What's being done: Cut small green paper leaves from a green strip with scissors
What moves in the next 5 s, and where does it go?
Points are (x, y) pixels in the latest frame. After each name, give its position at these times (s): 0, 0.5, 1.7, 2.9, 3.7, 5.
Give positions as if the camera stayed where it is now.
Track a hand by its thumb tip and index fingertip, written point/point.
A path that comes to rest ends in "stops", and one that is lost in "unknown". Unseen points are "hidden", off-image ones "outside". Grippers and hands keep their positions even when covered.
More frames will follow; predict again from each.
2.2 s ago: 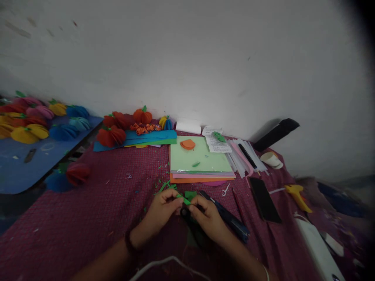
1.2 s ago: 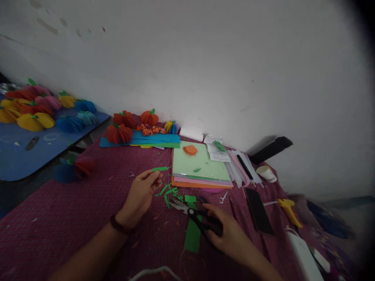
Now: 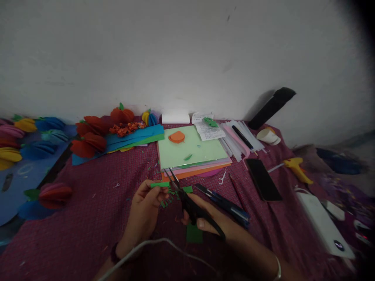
left hand: (162, 186)/(158, 187) (166, 188)/(161, 191) (168, 190)/(165, 192) (166, 186)/(164, 191) (168, 188)/(166, 191) (167, 189)/(164, 194)
right hand: (199, 227)/(181, 199) (195, 227)/(178, 202) (191, 226)/(176, 205) (191, 226)/(176, 204) (189, 225)/(177, 203) (188, 225)/(179, 206)

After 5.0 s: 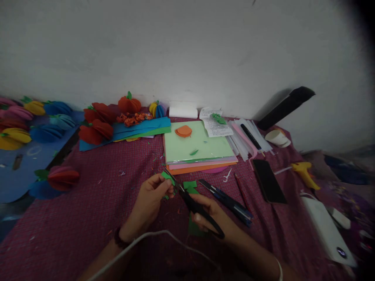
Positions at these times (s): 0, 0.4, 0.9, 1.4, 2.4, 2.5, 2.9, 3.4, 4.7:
black-handled scissors: (187, 198) (187, 198) (187, 200) (185, 200) (184, 201) (184, 201) (190, 195) (200, 186) (220, 173)
small green paper piece: (168, 178) (167, 177) (166, 179) (167, 179) (166, 180) (167, 180) (164, 179) (167, 182) (186, 148)
right hand: (193, 217)/(183, 199) (193, 218)/(182, 200) (192, 220)/(182, 201) (190, 219)/(181, 201) (187, 220)/(180, 203) (188, 218)/(181, 202) (191, 212)/(188, 194) (213, 210)/(195, 194) (225, 193)/(214, 181)

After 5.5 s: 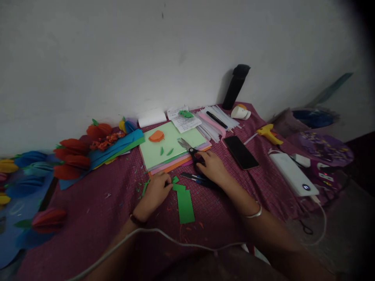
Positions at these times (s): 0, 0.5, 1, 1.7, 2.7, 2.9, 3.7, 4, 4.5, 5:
small green paper piece: hidden (159, 191) (167, 187) (167, 195) (162, 195) (163, 198) (167, 199) stops
left hand: (171, 184)/(170, 187) (160, 194)/(160, 186) (163, 197)/(162, 190) (166, 196)/(164, 197) (155, 191)/(158, 196) (161, 188)/(163, 195) (166, 193)/(163, 196) (166, 195)/(162, 198) (164, 195)/(162, 198) (166, 197)/(168, 199)
right hand: (198, 164)/(196, 154) (184, 179)/(178, 168) (167, 185)/(175, 185) (169, 195)/(170, 192) (167, 197)/(170, 195) (168, 200)/(169, 198) (171, 198)/(170, 196) (165, 197)/(172, 196) (168, 189)/(167, 192) (166, 193)/(171, 193)

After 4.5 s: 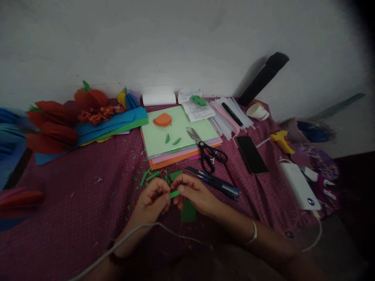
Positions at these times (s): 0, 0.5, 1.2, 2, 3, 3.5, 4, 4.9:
black-handled scissors: (203, 146) (203, 146) (203, 146) (203, 146) (203, 148) (218, 149) (169, 188) (168, 188)
small green paper piece: (175, 194) (174, 193) (178, 195) (176, 199) (161, 183) (152, 180) (140, 172) (144, 175)
left hand: (170, 192)/(167, 195) (172, 194)/(174, 197) (176, 199)/(170, 211) (176, 199)/(174, 206) (160, 185)/(161, 187) (154, 182)/(149, 183) (142, 172)/(138, 174) (148, 175)/(142, 176)
right hand: (177, 187)/(174, 189) (174, 190)/(177, 190) (180, 189)/(187, 191) (177, 195)/(180, 199) (209, 163)/(207, 147) (231, 166)/(214, 163) (182, 215)/(164, 185) (180, 210)/(165, 188)

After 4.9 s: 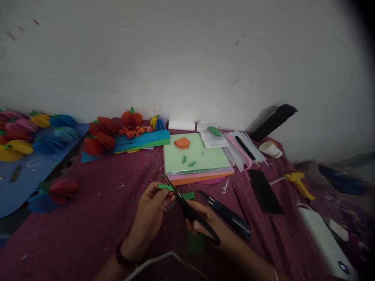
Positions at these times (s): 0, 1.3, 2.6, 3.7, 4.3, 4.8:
black-handled scissors: (183, 205) (183, 207) (184, 206) (188, 208) stops
left hand: (170, 188)/(164, 188) (173, 190)/(170, 193) (172, 189)/(170, 193) (173, 191)/(169, 196) (173, 192)/(171, 196) (173, 196)/(169, 200)
right hand: (195, 227)/(179, 204) (194, 230)/(178, 206) (194, 228)/(181, 204) (193, 227)/(183, 208) (195, 228)/(184, 211) (194, 230)/(185, 211)

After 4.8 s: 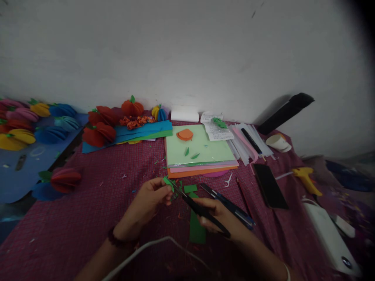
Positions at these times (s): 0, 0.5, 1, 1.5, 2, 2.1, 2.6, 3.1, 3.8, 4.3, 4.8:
black-handled scissors: (192, 203) (192, 204) (192, 204) (191, 204) (212, 178) (222, 179) (226, 179) (229, 186) (226, 166) stops
small green paper piece: (169, 183) (170, 184) (170, 185) (169, 185) (171, 176) (175, 161) (188, 154) (199, 147) stops
small green paper rectangle: (190, 188) (190, 188) (190, 188) (190, 188) (190, 188) (190, 188) (190, 188) (190, 188) (189, 185) (192, 194) (196, 207)
left hand: (175, 188)/(170, 192) (171, 184)/(170, 191) (170, 185)/(168, 193) (170, 185)/(168, 194) (177, 180)/(174, 183) (184, 169)/(181, 172) (219, 149)/(221, 157) (168, 189)/(166, 190) (190, 188)/(188, 181) (195, 194)/(195, 202) (192, 211)/(190, 205)
right hand: (196, 222)/(187, 204) (196, 222)/(187, 201) (196, 224)/(187, 201) (195, 225)/(186, 201) (236, 199)/(211, 187) (248, 199)/(217, 187) (256, 201)/(223, 188) (266, 222)/(228, 201) (229, 177)/(231, 168) (216, 205)/(214, 190) (197, 210)/(197, 208)

